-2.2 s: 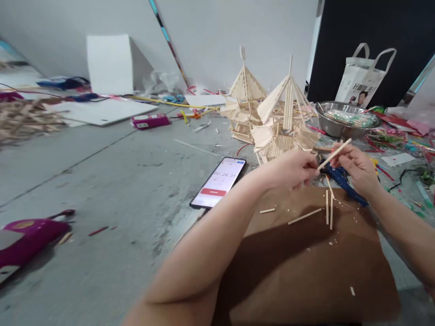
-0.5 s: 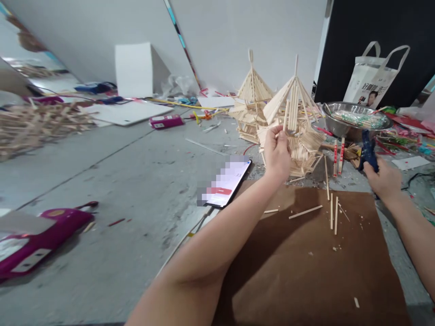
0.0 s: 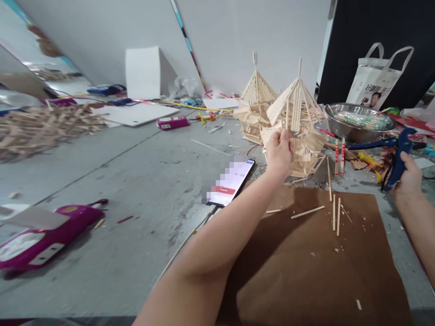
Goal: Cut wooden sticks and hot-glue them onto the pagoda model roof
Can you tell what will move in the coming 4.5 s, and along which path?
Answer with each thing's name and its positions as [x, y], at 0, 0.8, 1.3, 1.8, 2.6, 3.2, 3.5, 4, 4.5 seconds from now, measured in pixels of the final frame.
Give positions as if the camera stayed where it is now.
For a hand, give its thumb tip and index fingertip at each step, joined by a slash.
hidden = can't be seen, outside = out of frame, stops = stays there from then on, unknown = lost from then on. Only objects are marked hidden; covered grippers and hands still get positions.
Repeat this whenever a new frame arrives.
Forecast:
wooden stick: [287, 118] [290, 115] [291, 114] [291, 115] [291, 115] [354, 158] [346, 158] [347, 169] [342, 177]
blue pipe cutter: [400, 152] [370, 155] [372, 157] [371, 158] [369, 159] [380, 164] [373, 166] [382, 164] [368, 169]
left hand: [285, 129]/[288, 138] [288, 128]/[289, 135] [289, 128]/[291, 137] [290, 129]/[292, 135] [291, 127]/[292, 139] [336, 170]/[333, 178] [330, 169]/[330, 176] [332, 176]/[331, 185] [339, 180]/[336, 187]
right hand: [400, 154]/[391, 152] [366, 166]/[365, 168] [365, 166]/[365, 166] [365, 169]/[364, 168] [364, 169]/[363, 169] [374, 167]/[373, 167] [372, 166]/[362, 161] [364, 164]/[364, 161] [349, 173]/[349, 170]

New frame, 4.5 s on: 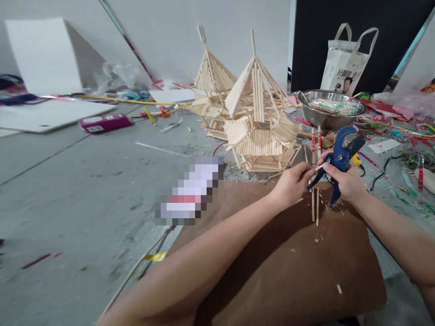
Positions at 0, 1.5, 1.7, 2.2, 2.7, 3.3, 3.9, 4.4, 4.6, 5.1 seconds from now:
blue pipe cutter: [340, 158] [324, 168] [324, 168] [321, 169] stops
right hand: [323, 163]/[323, 160] [321, 175]/[319, 166] [322, 175]/[319, 168] [321, 176]/[319, 170] [318, 178]/[316, 167] [316, 179]/[317, 170] stops

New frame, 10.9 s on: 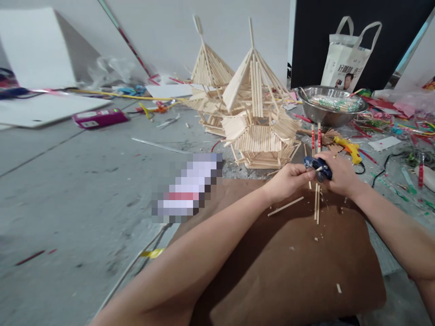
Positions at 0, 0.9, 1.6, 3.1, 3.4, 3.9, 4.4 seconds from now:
wooden stick: [312, 172] [309, 169] [313, 172] [260, 89] [248, 94] [249, 90] [251, 91]
blue pipe cutter: [319, 167] [330, 160] [330, 168] stops
left hand: [319, 174]/[310, 185] [312, 169]/[310, 179] [313, 177]/[303, 186] [258, 115]/[265, 125] [251, 114]/[258, 128] [252, 109]/[256, 123] [252, 108]/[254, 119]
right hand: [315, 175]/[313, 161] [319, 168]/[330, 151] [316, 168]/[321, 180] [268, 56]/[278, 69] [280, 79]/[282, 76] [267, 85]/[253, 71] [262, 107]/[249, 93]

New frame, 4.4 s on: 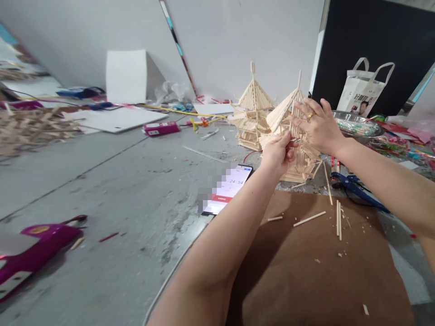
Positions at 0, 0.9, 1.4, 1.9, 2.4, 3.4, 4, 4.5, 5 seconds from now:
wooden stick: [292, 118] [292, 117] [292, 117] [292, 118] [292, 118] [293, 123] [338, 175] [328, 172] [333, 175]
blue pipe cutter: [351, 185] [351, 185] [351, 185] [351, 185] [351, 185] [351, 185] [351, 185] [349, 175] [380, 160]
left hand: [290, 131]/[292, 139] [293, 131]/[293, 140] [292, 132]/[293, 141] [293, 132]/[293, 140] [290, 132]/[293, 140] [288, 137]/[291, 143] [333, 179]/[334, 183] [327, 175]/[326, 181] [330, 178]/[330, 182]
right hand: [298, 130]/[289, 119] [299, 129]/[288, 118] [300, 130]/[285, 116] [298, 128]/[283, 115] [300, 128]/[281, 112] [330, 132]/[322, 118] [344, 173]/[339, 172] [357, 186]/[354, 172] [361, 180]/[363, 181]

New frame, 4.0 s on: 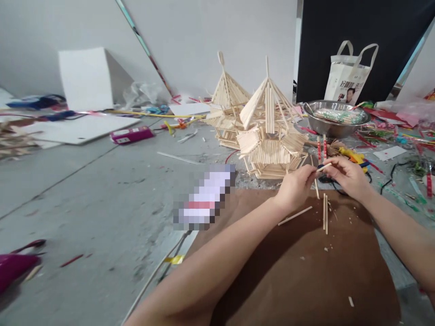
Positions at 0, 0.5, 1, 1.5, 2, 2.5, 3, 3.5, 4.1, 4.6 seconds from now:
wooden stick: [321, 168] [311, 167] [315, 170] [323, 176] [316, 169] [318, 172] stops
blue pipe cutter: [347, 175] [336, 166] [361, 150] [341, 163] [333, 169] [332, 172] [333, 173] [332, 173] [330, 172] [328, 169]
left hand: [316, 173]/[317, 177] [309, 170]/[309, 177] [311, 173]/[312, 178] [321, 180]/[321, 187] [312, 173]/[311, 180] [314, 176]/[311, 184] [314, 177]/[310, 184] stops
right hand: [326, 166]/[323, 166] [345, 177]/[342, 163] [344, 172]/[346, 173] [333, 189]/[322, 173] [333, 182]/[329, 165] [334, 184]/[327, 169] [334, 184]/[328, 169] [334, 185]/[329, 172] [330, 181]/[328, 175] [327, 176]/[330, 174]

